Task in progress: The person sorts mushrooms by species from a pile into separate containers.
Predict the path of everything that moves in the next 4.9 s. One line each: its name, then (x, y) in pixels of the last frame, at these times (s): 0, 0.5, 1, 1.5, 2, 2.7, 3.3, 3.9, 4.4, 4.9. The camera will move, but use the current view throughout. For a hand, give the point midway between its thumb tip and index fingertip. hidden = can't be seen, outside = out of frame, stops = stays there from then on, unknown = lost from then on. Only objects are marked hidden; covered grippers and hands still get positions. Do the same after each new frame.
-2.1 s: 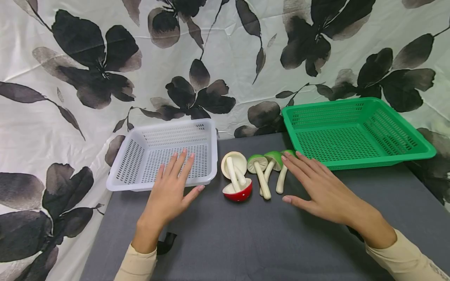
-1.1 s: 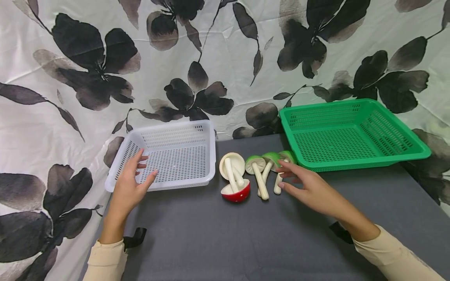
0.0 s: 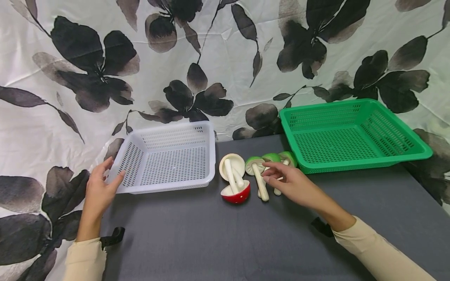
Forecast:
red-capped toy mushroom: (235, 169) (235, 169) (235, 169) (235, 169) (235, 169) (235, 170) (235, 167) (235, 161) (236, 155) (238, 146)
left hand: (121, 165) (113, 173) (115, 175) stops
right hand: (268, 172) (261, 168) (256, 167) (249, 168) (243, 171) (242, 174) (242, 172) (242, 166) (244, 160) (246, 151)

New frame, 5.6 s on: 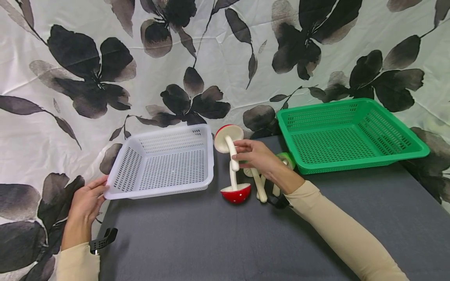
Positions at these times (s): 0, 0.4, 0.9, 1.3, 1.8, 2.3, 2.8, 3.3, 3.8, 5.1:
red-capped toy mushroom: (230, 144) (222, 142) (213, 141) (205, 140) (199, 141) (194, 140) (190, 140) (188, 147) (193, 157) (193, 157)
right hand: (237, 150) (229, 148) (219, 148) (212, 147) (206, 148) (201, 148) (196, 148) (195, 153) (203, 150) (225, 154)

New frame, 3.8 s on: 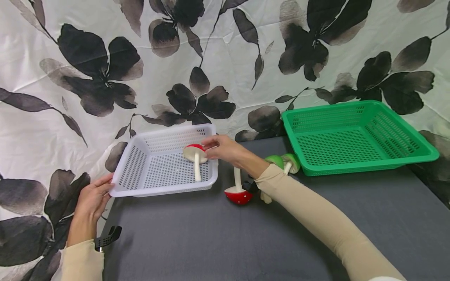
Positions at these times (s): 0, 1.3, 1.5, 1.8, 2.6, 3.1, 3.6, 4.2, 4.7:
red-capped toy mushroom: (238, 189) (238, 189) (238, 189) (238, 189) (238, 189) (240, 188) (240, 190) (244, 191) (249, 190)
right hand: (208, 149) (230, 154) (231, 157) (234, 160) (239, 170) (240, 174) (245, 179) (254, 183) (260, 183)

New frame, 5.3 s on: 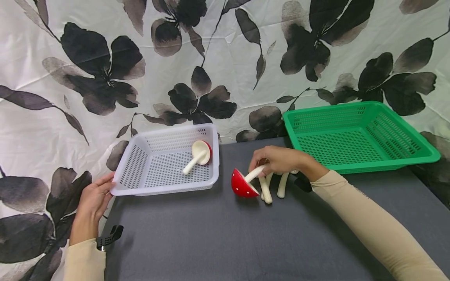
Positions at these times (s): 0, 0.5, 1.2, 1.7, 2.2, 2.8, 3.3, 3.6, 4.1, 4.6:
red-capped toy mushroom: (247, 180) (236, 160) (232, 147) (225, 142) (216, 140) (206, 139) (193, 139) (184, 141) (175, 143) (170, 144)
right hand: (261, 175) (253, 163) (247, 154) (238, 152) (228, 149) (215, 148) (201, 149) (192, 150) (183, 152) (177, 152)

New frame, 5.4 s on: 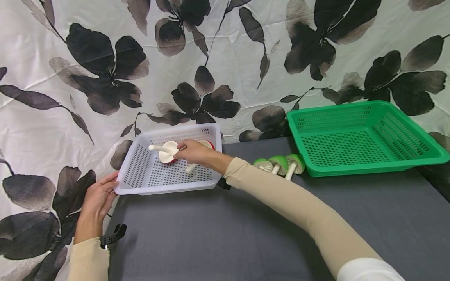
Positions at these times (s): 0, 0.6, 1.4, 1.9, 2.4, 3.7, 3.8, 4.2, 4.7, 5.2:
red-capped toy mushroom: (166, 151) (166, 164) stops
green-capped toy mushroom: (262, 166) (262, 166) (262, 166) (262, 166) (262, 166) (262, 166) (262, 166) (262, 166) (263, 178) (261, 178)
right hand: (180, 153) (190, 154) (220, 150) (239, 152) (251, 156) (269, 168) (269, 169) (271, 171) (271, 177) (272, 179)

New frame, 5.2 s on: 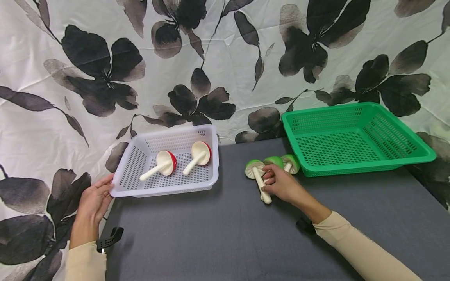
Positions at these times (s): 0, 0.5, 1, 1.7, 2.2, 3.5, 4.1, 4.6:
green-capped toy mushroom: (258, 176) (257, 176) (258, 175) (256, 170) (261, 160) (284, 141) (296, 133) (304, 130)
right hand: (268, 179) (266, 179) (266, 180) (263, 176) (268, 167) (293, 146) (304, 138) (311, 134)

